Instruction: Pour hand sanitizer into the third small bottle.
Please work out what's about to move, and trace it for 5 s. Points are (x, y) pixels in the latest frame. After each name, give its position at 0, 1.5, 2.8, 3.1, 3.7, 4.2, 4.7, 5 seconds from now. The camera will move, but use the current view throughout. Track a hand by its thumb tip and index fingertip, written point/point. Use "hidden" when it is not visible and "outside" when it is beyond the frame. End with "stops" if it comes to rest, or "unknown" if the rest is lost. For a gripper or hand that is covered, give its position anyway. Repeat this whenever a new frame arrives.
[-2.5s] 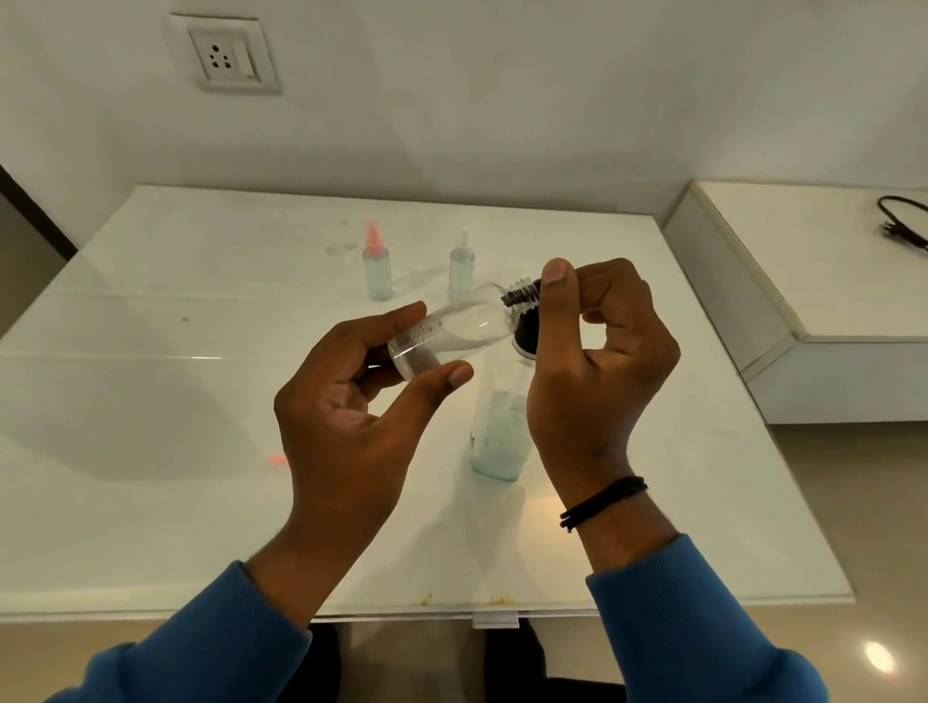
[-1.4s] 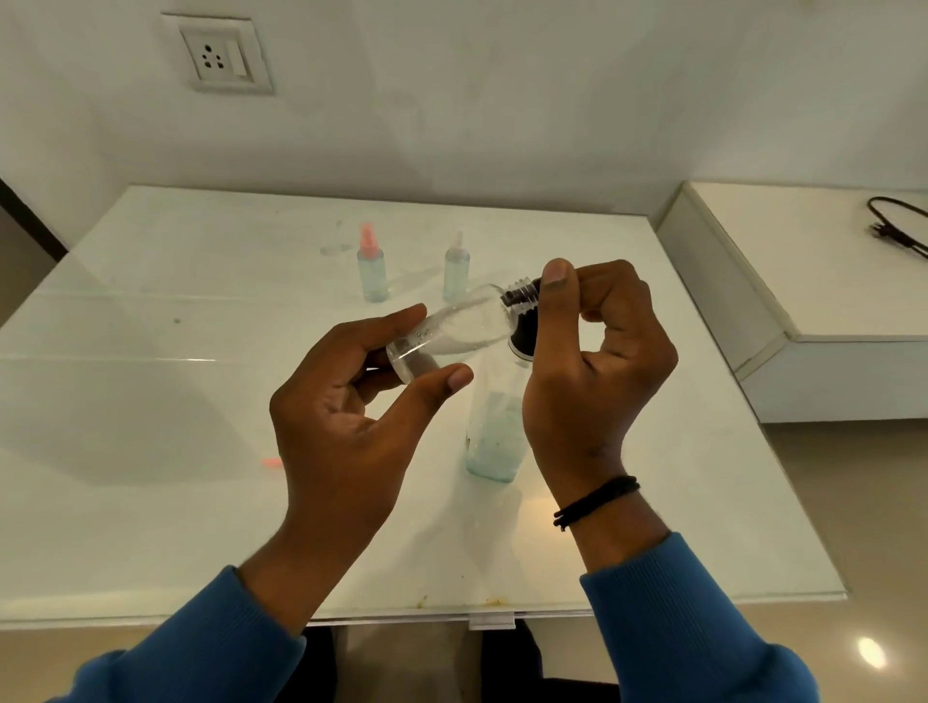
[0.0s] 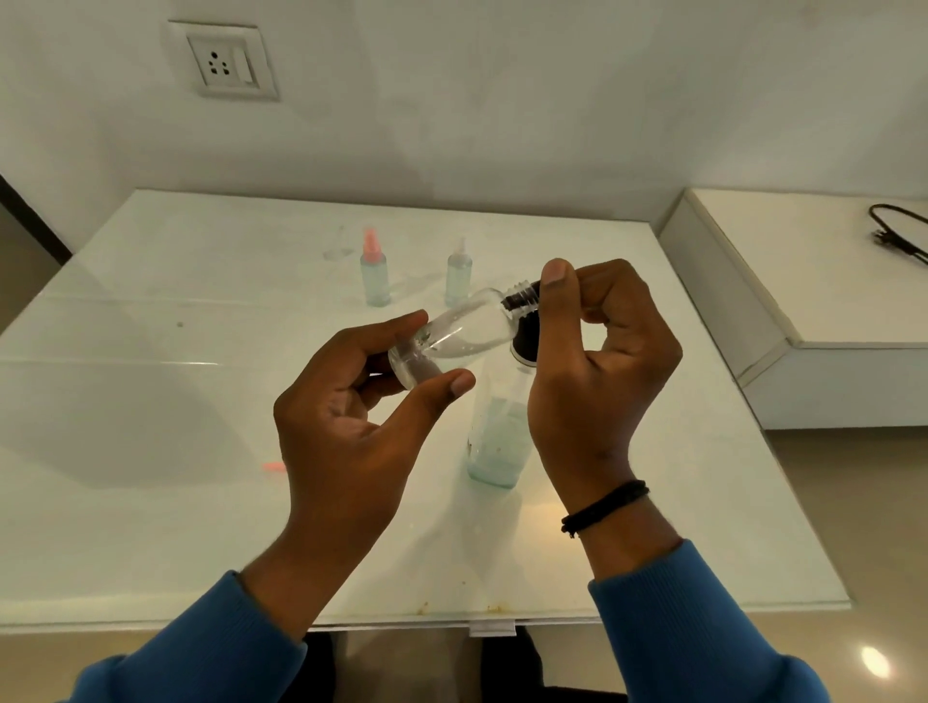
left hand: (457, 374)/(414, 315) (445, 359)/(422, 315) (456, 369)/(413, 310) (449, 366)/(408, 311) stops
right hand: (571, 268)/(550, 310) (569, 269)/(551, 314) (556, 262)/(553, 285) (557, 267)/(551, 300) (567, 263)/(557, 309) (565, 274)/(551, 316) stops

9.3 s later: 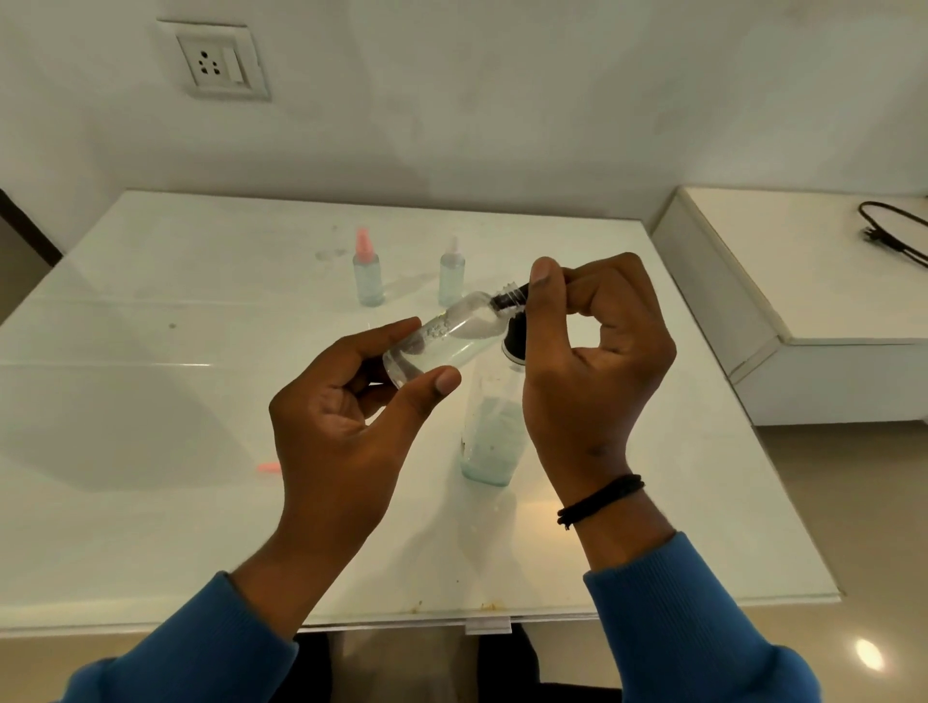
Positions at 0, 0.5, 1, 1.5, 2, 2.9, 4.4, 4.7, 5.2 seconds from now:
left hand: (444, 368)/(408, 319) (442, 368)/(410, 318) (432, 363)/(407, 319) (424, 351)/(414, 317) (422, 352)/(424, 326) (440, 371)/(408, 327) (434, 380)/(409, 339) (434, 385)/(410, 346) (442, 391)/(420, 361)
right hand: (553, 267)/(539, 306) (559, 262)/(542, 305) (551, 262)/(544, 303) (551, 263)/(539, 307) (553, 260)/(540, 305) (549, 269)/(538, 313) (555, 250)/(551, 285) (553, 256)/(549, 285) (540, 261)/(529, 293)

